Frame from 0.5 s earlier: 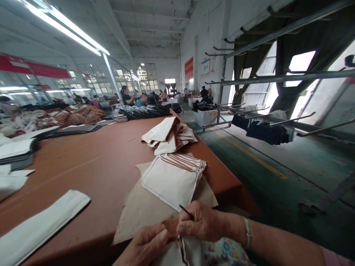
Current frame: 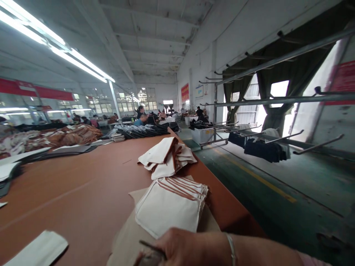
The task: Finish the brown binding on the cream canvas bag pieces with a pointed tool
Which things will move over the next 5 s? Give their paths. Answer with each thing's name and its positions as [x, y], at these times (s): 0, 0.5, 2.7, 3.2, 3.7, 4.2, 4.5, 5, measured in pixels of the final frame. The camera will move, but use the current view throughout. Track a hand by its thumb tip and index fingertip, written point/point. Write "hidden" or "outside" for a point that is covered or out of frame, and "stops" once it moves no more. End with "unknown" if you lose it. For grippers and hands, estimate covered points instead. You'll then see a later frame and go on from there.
thin dark pointed tool: [191, 181] [189, 151] [173, 236] [189, 260] [185, 245] [193, 250] [195, 257] [198, 251]
cream canvas piece with brown binding: [164, 197] [157, 153] stops
cream canvas piece with brown binding: [166, 211] [166, 211] outside outside outside outside outside outside

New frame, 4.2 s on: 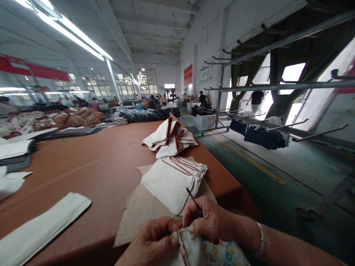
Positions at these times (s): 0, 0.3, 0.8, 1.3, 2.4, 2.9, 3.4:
thin dark pointed tool: [194, 201] [196, 205] [198, 202] [200, 207] [186, 234] [187, 248] hidden
cream canvas piece with brown binding: [184, 249] [188, 252] [188, 251] [191, 255] [188, 258] stops
left hand: [182, 236]/[178, 243] [184, 236]/[179, 243] [180, 238]/[184, 234] [183, 241]/[185, 246] [185, 239]/[180, 225] [184, 235]/[178, 218] [188, 236]/[183, 219]
right hand: [192, 233]/[185, 229] [186, 230]/[184, 224] [194, 240]/[184, 219] [194, 243]/[185, 221] [193, 243]/[189, 243] [193, 244]/[187, 243] unknown

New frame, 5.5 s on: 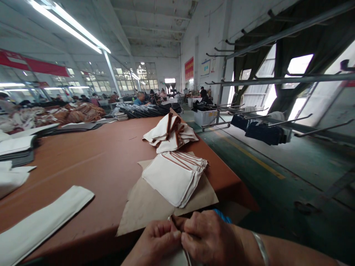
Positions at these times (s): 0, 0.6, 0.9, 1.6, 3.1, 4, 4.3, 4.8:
thin dark pointed tool: hidden [189, 212] [196, 213] [197, 206] [199, 212] [199, 211] [197, 216] [194, 202]
cream canvas piece with brown binding: [181, 256] [189, 255] [184, 255] [186, 252] [193, 254] [187, 251] [188, 254] [193, 250]
left hand: [183, 230]/[173, 247] [186, 234]/[175, 255] [165, 217]/[168, 253] [174, 244]/[173, 236] [172, 249]/[181, 249] [181, 245]/[173, 247] [191, 229]/[182, 247] [186, 230]/[181, 252]
right hand: [189, 248]/[186, 248] [183, 239]/[194, 244] [185, 239]/[197, 243] [188, 229]/[198, 236] [194, 230]/[195, 238] [192, 231]/[195, 236] [191, 233]/[198, 235] [189, 215]/[189, 232]

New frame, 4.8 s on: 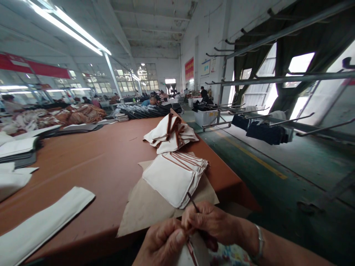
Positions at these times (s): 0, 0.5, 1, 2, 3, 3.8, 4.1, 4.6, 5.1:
thin dark pointed tool: [194, 203] [198, 201] [196, 205] [191, 212] [189, 215] [199, 218] [202, 219] [197, 212] hidden
cream canvas piece with brown binding: [192, 252] [188, 248] [188, 250] [188, 252] [184, 254] [180, 253] [181, 253] [184, 254] [182, 256]
left hand: [185, 232]/[180, 254] [175, 231]/[166, 248] [184, 241]/[177, 248] [185, 255]/[179, 253] [185, 237]/[176, 249] unknown
right hand: [188, 217]/[188, 234] [190, 222]/[193, 231] [176, 225]/[170, 205] [186, 244]/[180, 236] [185, 239]/[186, 235] [192, 243]/[190, 252] [191, 236]/[190, 241] [187, 239]/[184, 240] [191, 253]/[187, 256]

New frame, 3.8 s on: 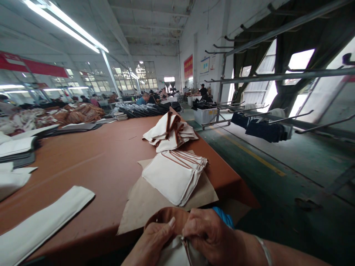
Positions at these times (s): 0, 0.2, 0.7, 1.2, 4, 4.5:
thin dark pointed tool: [198, 215] [201, 216] [196, 209] hidden [187, 127] [199, 161]
cream canvas piece with brown binding: [179, 250] [180, 250] [183, 250] [182, 253] [171, 119] [171, 119]
right hand: [191, 239]/[189, 248] [190, 233]/[189, 238] [187, 236]/[183, 236] [191, 249]/[186, 252] [180, 129]/[180, 131] [192, 160]/[191, 165]

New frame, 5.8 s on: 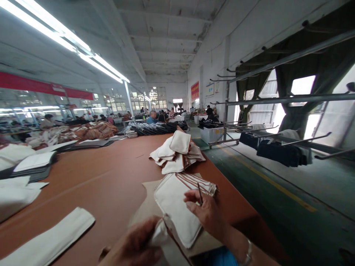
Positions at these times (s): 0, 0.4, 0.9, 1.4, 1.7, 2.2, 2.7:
thin dark pointed tool: [200, 194] [193, 234] [198, 250] [201, 236] [202, 242] [201, 237] [201, 235]
cream canvas piece with brown binding: [168, 246] outside outside outside outside outside outside
right hand: [188, 205]/[186, 197] outside/[181, 262] outside outside outside outside outside

